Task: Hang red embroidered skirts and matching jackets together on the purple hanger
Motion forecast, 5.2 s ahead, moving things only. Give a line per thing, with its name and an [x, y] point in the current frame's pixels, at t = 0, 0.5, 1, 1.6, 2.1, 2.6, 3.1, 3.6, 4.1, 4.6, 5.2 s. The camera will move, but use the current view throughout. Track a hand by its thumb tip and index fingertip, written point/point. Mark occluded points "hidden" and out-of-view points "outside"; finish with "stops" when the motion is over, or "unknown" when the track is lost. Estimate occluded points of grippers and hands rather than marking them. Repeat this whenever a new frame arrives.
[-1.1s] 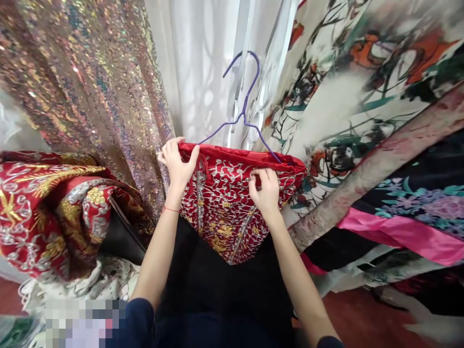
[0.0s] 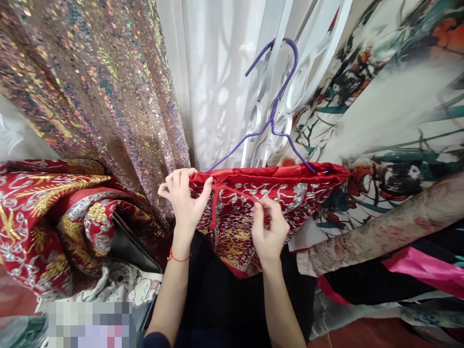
red embroidered skirt: [245, 211] [253, 211] [259, 210] [259, 212] [258, 212] [259, 210] [257, 211] [262, 210] [259, 211] [261, 212] [258, 209]
left hand: [207, 178]/[197, 176] [210, 174]/[198, 174] [206, 180]/[199, 176] [210, 189]/[200, 177] [201, 183]/[199, 177] [196, 195]/[199, 176] [187, 197]/[199, 174] [199, 184]/[201, 177] [222, 191]/[205, 185] [216, 178]/[211, 186] [216, 171]/[212, 174]
right hand: [258, 205]/[256, 204] [299, 209]/[299, 212] [214, 188]/[218, 193] [211, 190]/[217, 205] [218, 180]/[222, 204] [221, 185]/[216, 200] [264, 232]/[270, 254] [219, 194]/[220, 197] [212, 195]/[214, 204] [210, 193]/[210, 202] [210, 224]/[209, 230]

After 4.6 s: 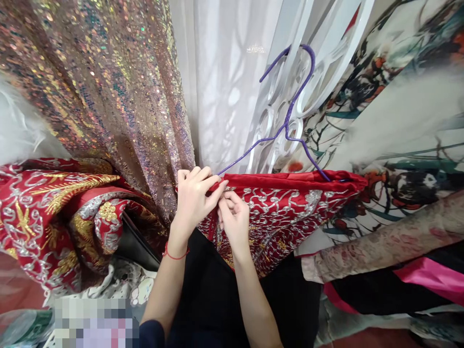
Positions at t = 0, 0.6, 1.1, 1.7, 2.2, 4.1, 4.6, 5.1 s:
red embroidered skirt: [266, 215] [261, 213] [254, 213] [256, 217] [260, 240] [166, 192] [170, 180] [99, 167]
left hand: [224, 180]/[218, 188] [224, 173]/[219, 175] [205, 160]/[197, 147] [191, 154]/[191, 149] [198, 169]/[203, 165] [60, 76]/[142, 120] unknown
right hand: [218, 194]/[217, 203] [214, 225]/[213, 232] [311, 208]/[327, 193] [342, 222]/[358, 219] [348, 239]/[363, 240] [137, 269]/[191, 215] [192, 179]/[197, 159] [99, 132]/[108, 123]

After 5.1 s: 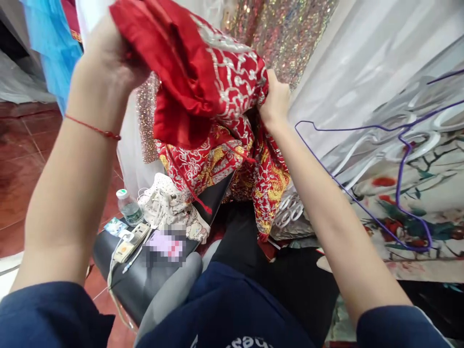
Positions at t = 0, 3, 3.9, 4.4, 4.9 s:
red embroidered skirt: [232, 116] [360, 136] [312, 205] [318, 214] [332, 212]

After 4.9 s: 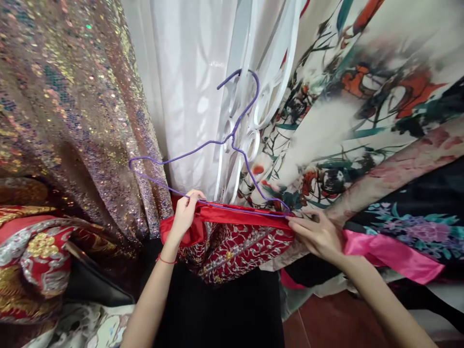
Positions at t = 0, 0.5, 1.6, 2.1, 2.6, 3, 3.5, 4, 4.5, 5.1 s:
red embroidered skirt: [228, 242] [230, 237] [225, 240] [217, 235] [215, 229] [214, 230] [218, 232] [216, 234] [225, 241] [224, 227]
left hand: [197, 192]/[204, 201] [197, 200]/[204, 207] [176, 255]/[171, 255] [152, 200]/[154, 202] [132, 155]/[132, 167] [133, 167]/[128, 180] [159, 174]/[154, 163] [153, 177]/[160, 170] [149, 165]/[160, 168] [185, 185]/[177, 166]
right hand: [298, 228]/[287, 228] [300, 205]/[288, 197] [250, 182]/[253, 190] [258, 181]/[265, 187] [262, 182]/[269, 188] [265, 185]/[271, 191] [235, 212]/[243, 196] [224, 212]/[229, 203] [227, 189]/[218, 192] [206, 160]/[199, 163]

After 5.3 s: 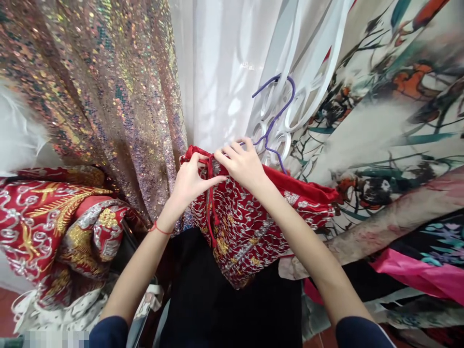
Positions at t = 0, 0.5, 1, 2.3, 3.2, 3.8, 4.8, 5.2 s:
red embroidered skirt: [245, 222] [250, 225] [249, 225] [253, 215] [252, 215] [250, 211] [252, 213] [241, 215]
left hand: [223, 177]/[209, 163] [215, 142]/[219, 127] [201, 139]/[205, 148] [206, 172]/[194, 174] [203, 235]/[202, 236] [205, 233]/[205, 237] [208, 236]/[208, 239] [205, 214]/[200, 220]
right hand: [225, 155]/[217, 155] [228, 158]/[219, 159] [231, 160]/[224, 161] [208, 217]/[208, 221] [203, 231]/[199, 238] [203, 214]/[198, 218] [211, 178]/[205, 183] [231, 185]/[225, 186]

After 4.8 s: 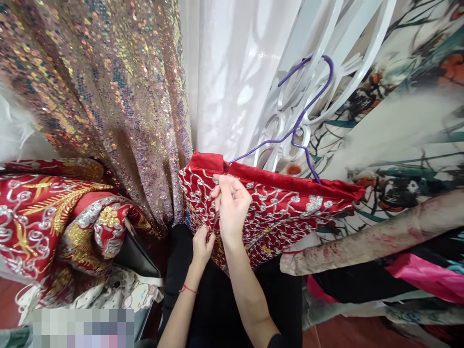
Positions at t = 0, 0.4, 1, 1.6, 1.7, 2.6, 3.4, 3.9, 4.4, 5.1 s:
red embroidered skirt: [261, 211] [248, 212] [252, 215] [252, 214] [252, 216] [259, 216] stops
left hand: [213, 232]/[213, 236] [210, 211]/[205, 216] [197, 150]/[197, 157] [186, 142]/[183, 160] [199, 144]/[190, 164] [208, 210]/[208, 210] [210, 235]/[212, 237] [209, 191]/[209, 188] [205, 190]/[208, 197] [208, 192]/[206, 193]
right hand: [221, 174]/[213, 180] [244, 183]/[236, 183] [344, 183]/[339, 199] [360, 169]/[341, 185] [356, 169]/[339, 184] [219, 195]/[214, 194] [206, 187]/[203, 196] [208, 195]/[209, 193] [214, 201]/[209, 199] [202, 219]/[201, 218]

